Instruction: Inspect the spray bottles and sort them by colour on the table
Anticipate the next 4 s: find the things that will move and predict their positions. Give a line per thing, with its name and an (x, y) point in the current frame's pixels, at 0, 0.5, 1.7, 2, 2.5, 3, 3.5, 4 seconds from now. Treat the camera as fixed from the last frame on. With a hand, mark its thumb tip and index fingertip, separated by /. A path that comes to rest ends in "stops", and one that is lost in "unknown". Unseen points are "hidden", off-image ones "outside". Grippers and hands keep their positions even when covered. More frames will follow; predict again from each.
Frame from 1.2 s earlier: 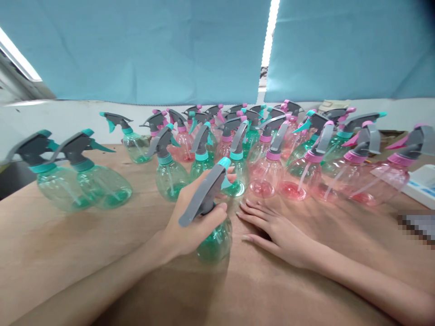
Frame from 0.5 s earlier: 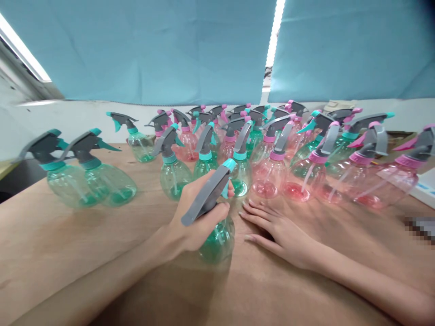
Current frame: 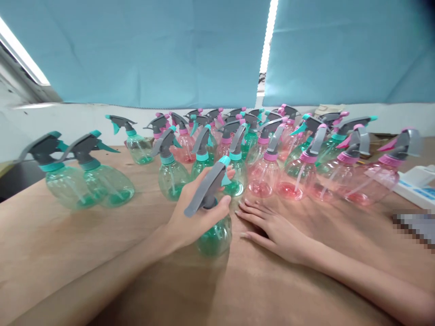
green spray bottle with grey trigger head: (213, 214) (212, 218) (134, 186) (138, 180) (138, 175) stops
green spray bottle with grey trigger head: (171, 169) (171, 169) (171, 169) (171, 177) (172, 179) (178, 230) (218, 229) (215, 217)
left hand: (228, 199)/(232, 172) (229, 216)/(221, 188) (134, 178)/(134, 172) (138, 171)/(138, 167) (118, 188)/(109, 166) (189, 227)/(184, 184) (237, 206)/(242, 189) (229, 194)/(234, 182)
right hand: (244, 237)/(235, 213) (245, 235)/(239, 211) (154, 180)/(174, 155) (150, 179)/(177, 154) (155, 185)/(174, 164) (169, 244)/(180, 222) (226, 259)/(229, 218) (253, 251)/(243, 211)

